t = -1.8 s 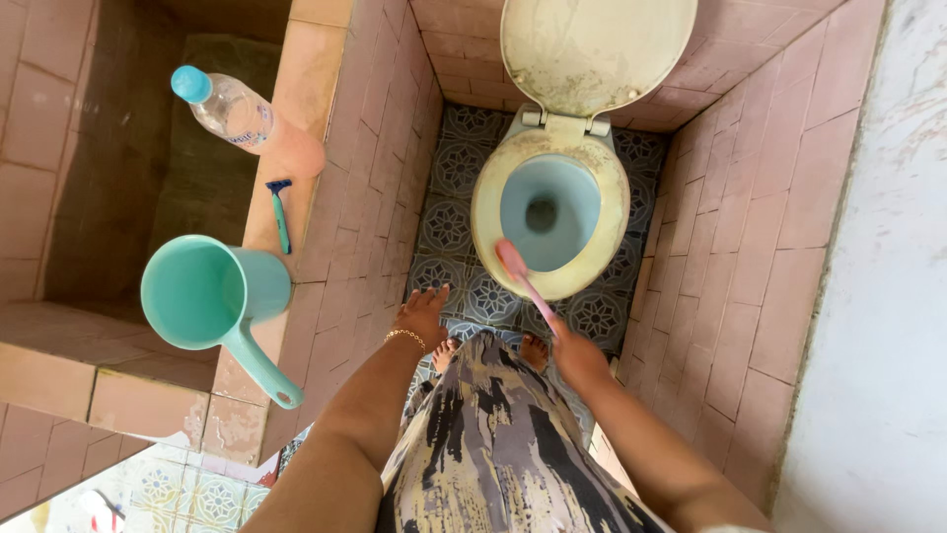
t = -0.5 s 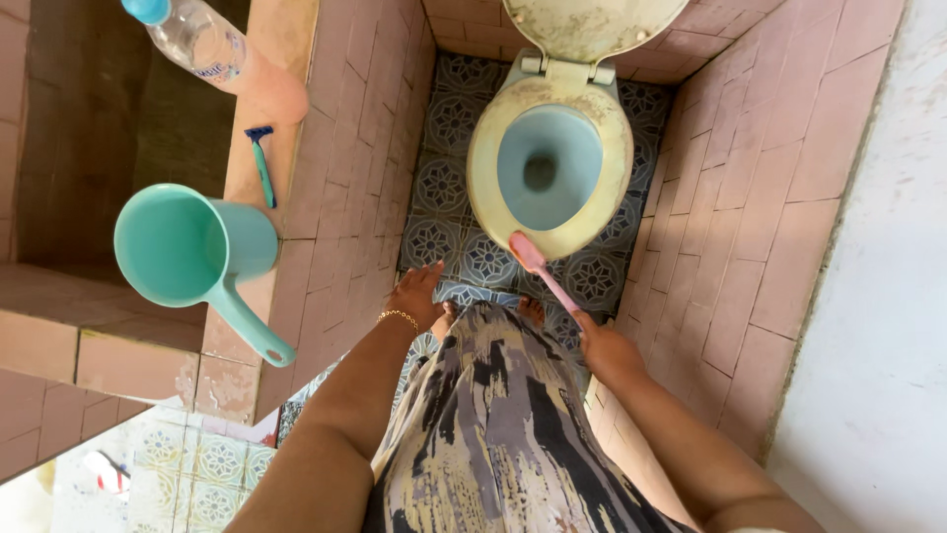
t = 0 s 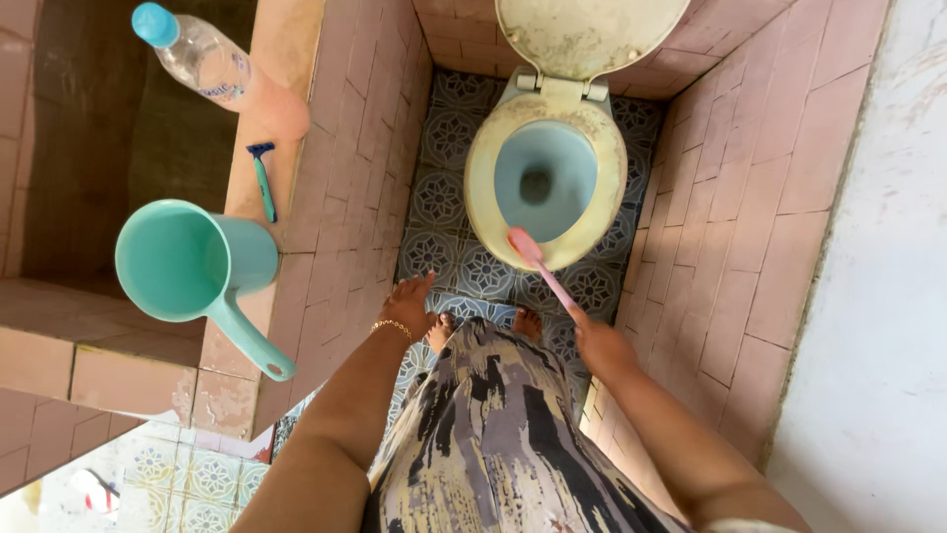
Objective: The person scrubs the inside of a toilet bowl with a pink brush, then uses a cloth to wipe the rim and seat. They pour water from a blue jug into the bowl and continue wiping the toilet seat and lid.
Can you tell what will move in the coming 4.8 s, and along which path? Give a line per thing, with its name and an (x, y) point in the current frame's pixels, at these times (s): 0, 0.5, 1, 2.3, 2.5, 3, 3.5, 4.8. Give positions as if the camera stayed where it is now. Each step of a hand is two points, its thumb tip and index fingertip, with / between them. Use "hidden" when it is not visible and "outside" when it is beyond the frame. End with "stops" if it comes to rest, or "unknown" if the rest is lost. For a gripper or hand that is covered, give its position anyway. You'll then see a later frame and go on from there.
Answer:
pink toilet brush: (547, 275) (552, 284) (595, 271) (632, 252) (630, 189) (638, 183) (629, 167) (510, 131)
left hand: (432, 318)/(429, 273) (432, 316)/(430, 271) (434, 312)/(432, 267) (446, 307)/(443, 264) (449, 307)/(444, 264) (455, 298)/(447, 255) (472, 290)/(466, 247) (539, 176)/(521, 166)
right hand: (577, 334)/(571, 305) (577, 338)/(568, 313) (605, 329)/(595, 308) (645, 310)/(639, 288) (645, 243)/(639, 220) (653, 243)/(651, 218) (645, 224)/(639, 195) (525, 173)/(526, 187)

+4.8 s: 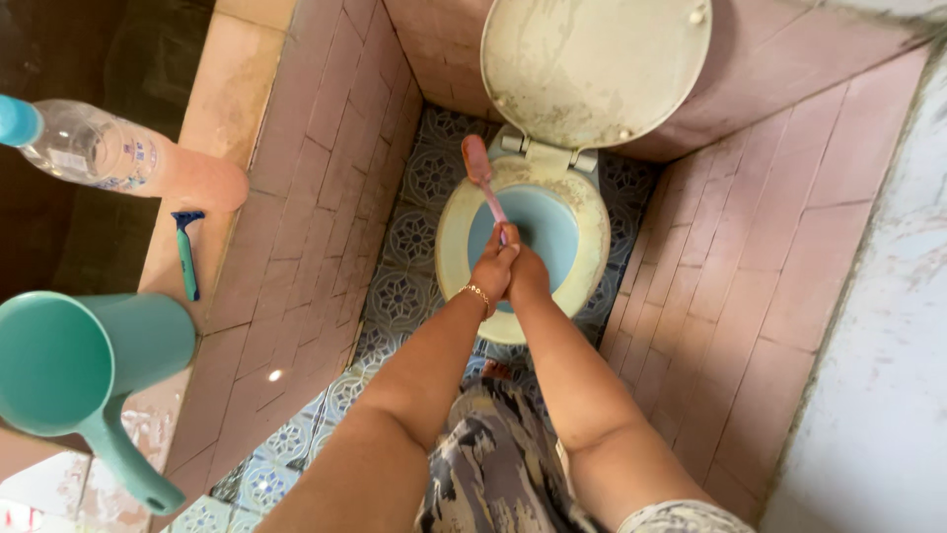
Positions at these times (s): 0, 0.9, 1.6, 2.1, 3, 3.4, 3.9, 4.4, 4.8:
pink toilet brush: (490, 194) (461, 369) (439, 281) (480, 294) (479, 257) (489, 267) (502, 297) (512, 287) (527, 290)
left hand: (514, 249)/(498, 230) (510, 388)/(487, 367) (482, 336)/(453, 299) (515, 356)/(496, 320) (502, 307)/(497, 297) (502, 312)/(505, 306) (527, 362)/(521, 351) (522, 357)/(520, 338) (510, 365)/(505, 348)
right hand: (500, 240)/(500, 251) (473, 421)/(474, 399) (451, 341)/(460, 323) (473, 370)/(492, 332) (505, 293)/(490, 297) (497, 297)/(505, 289) (530, 318)/(531, 306) (530, 321)/(525, 296) (528, 316)/(523, 307)

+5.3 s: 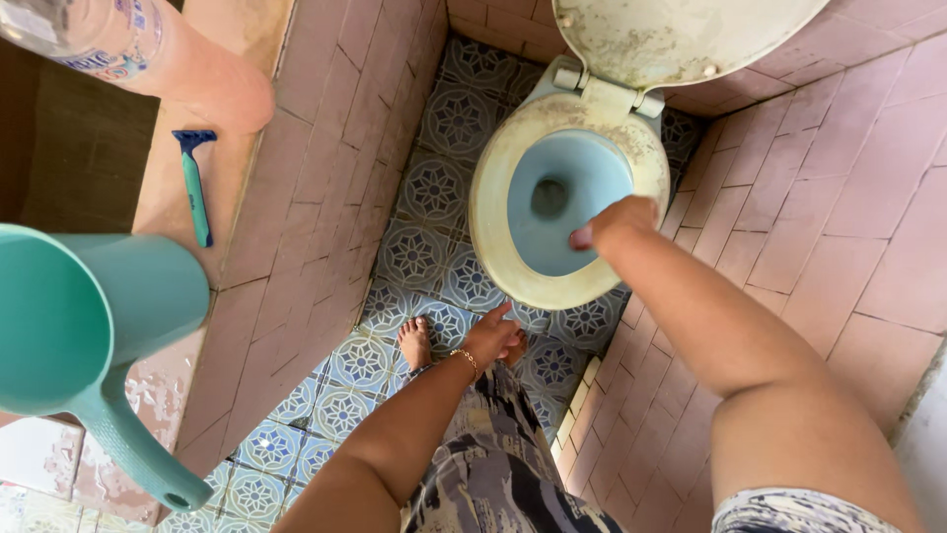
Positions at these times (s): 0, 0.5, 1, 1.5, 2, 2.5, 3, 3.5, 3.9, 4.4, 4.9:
pink toilet brush: (583, 237) (579, 254) (542, 227) (543, 255) (570, 254) (604, 211) (591, 178) (620, 164) (594, 188) (596, 117) (623, 129)
left hand: (517, 324)/(508, 305) (517, 317)/(511, 300) (532, 316)/(525, 299) (531, 320)/(521, 304) (530, 313)/(521, 297) (512, 312)/(504, 296) (508, 307)/(500, 292) (519, 311)/(512, 296) (532, 315)/(524, 300) (529, 315)/(519, 299) (522, 313)/(513, 297)
right hand: (574, 242)/(610, 227) (607, 250)/(603, 241) (561, 265)/(559, 258) (567, 294)/(570, 278) (596, 305)/(576, 275) (610, 261)/(597, 245) (634, 223)/(611, 208) (683, 219)/(654, 206) (630, 251)/(633, 226) (611, 185)/(615, 156) (639, 192)/(626, 164)

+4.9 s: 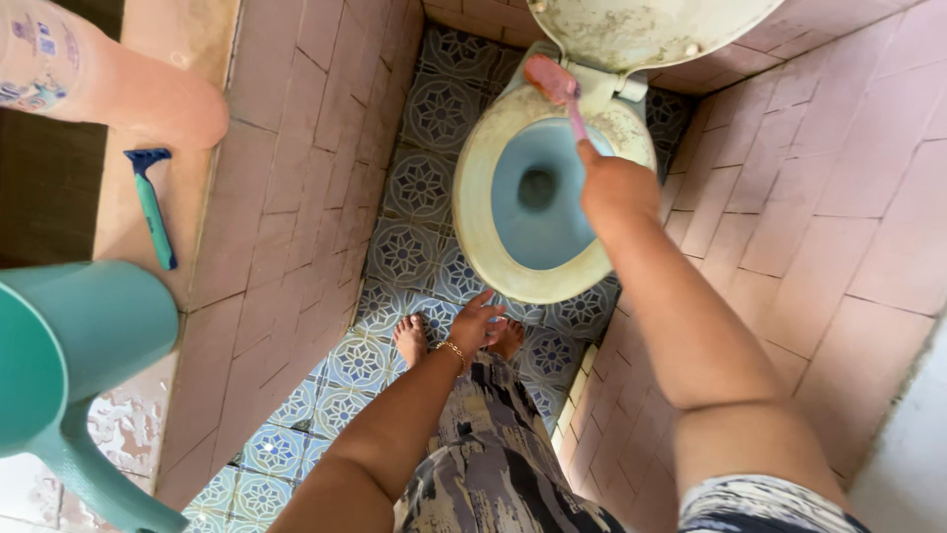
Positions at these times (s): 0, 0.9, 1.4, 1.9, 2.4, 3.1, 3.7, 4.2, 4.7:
pink toilet brush: (571, 107) (656, 184) (634, 147) (599, 135) (571, 172) (532, 232) (496, 207) (503, 176) (518, 245)
right hand: (595, 172)/(580, 144) (670, 268)/(674, 234) (667, 231)/(651, 194) (649, 205)/(633, 189) (595, 209)/(583, 188) (553, 258)/(558, 245) (508, 253)/(504, 254) (503, 217)/(492, 220) (559, 272)/(558, 252)

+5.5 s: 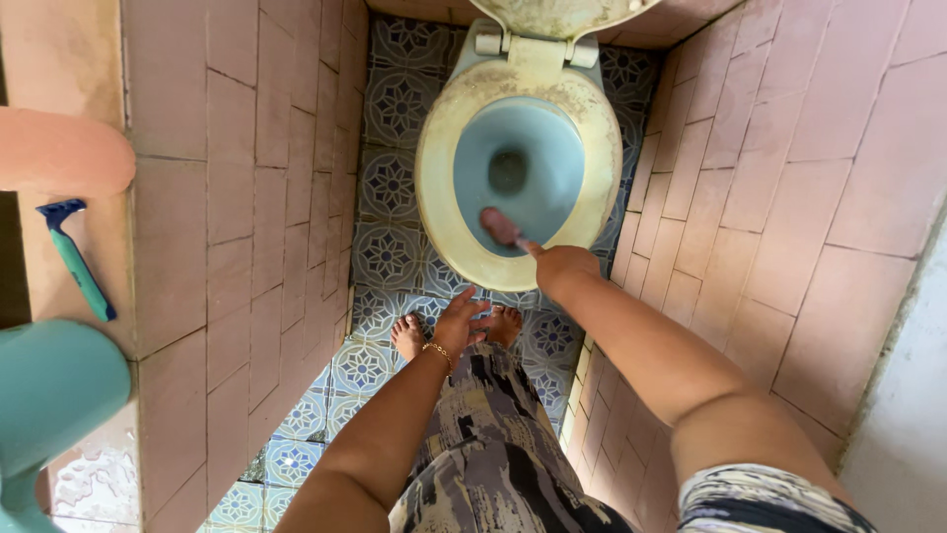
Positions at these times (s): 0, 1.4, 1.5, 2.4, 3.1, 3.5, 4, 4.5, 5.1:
pink toilet brush: (518, 240) (549, 234) (534, 248) (521, 167) (508, 247) (554, 166) (510, 240) (514, 242) (576, 180)
left hand: (477, 304)/(473, 289) (470, 305)/(464, 290) (469, 305)/(463, 290) (475, 307)/(472, 293) (473, 317)/(468, 302) (475, 318)/(470, 302) (476, 315)/(469, 301) (480, 316)/(477, 302) (493, 321)/(486, 304)
right hand: (555, 269)/(530, 237) (560, 261)/(561, 226) (561, 276)/(535, 245) (536, 197)/(534, 216) (547, 272)/(545, 246) (593, 220)/(571, 180) (532, 262)/(534, 243) (551, 257)/(542, 241) (612, 218)/(595, 188)

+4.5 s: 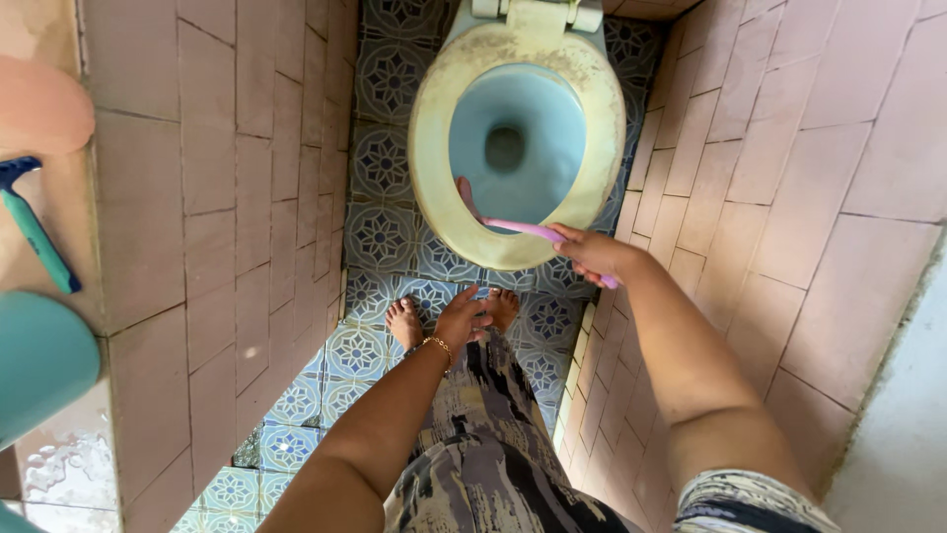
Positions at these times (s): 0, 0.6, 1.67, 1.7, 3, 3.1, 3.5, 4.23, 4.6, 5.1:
pink toilet brush: (518, 227) (586, 163) (503, 232) (492, 241) (185, 491) (188, 475) (157, 419) (226, 441) (229, 408) (341, 335)
teal plastic water dipper: (40, 363) (40, 363) (40, 363) (40, 363) outside outside (111, 324) (2, 425) (524, 346) (549, 281)
left hand: (479, 302)/(476, 287) (492, 307)/(485, 289) (340, 408)/(337, 384) (332, 405)/(334, 382) outside/(185, 478) outside/(193, 472) outside/(191, 476) (203, 501)/(213, 439) (212, 475)/(207, 417) (337, 391)/(323, 345)
right hand: (556, 244)/(547, 227) (622, 206)/(605, 173) (468, 254)/(469, 230) (454, 256)/(452, 235) outside outside (127, 349)/(141, 330) outside/(129, 505) (537, 444)/(533, 429) (534, 310)/(531, 317)

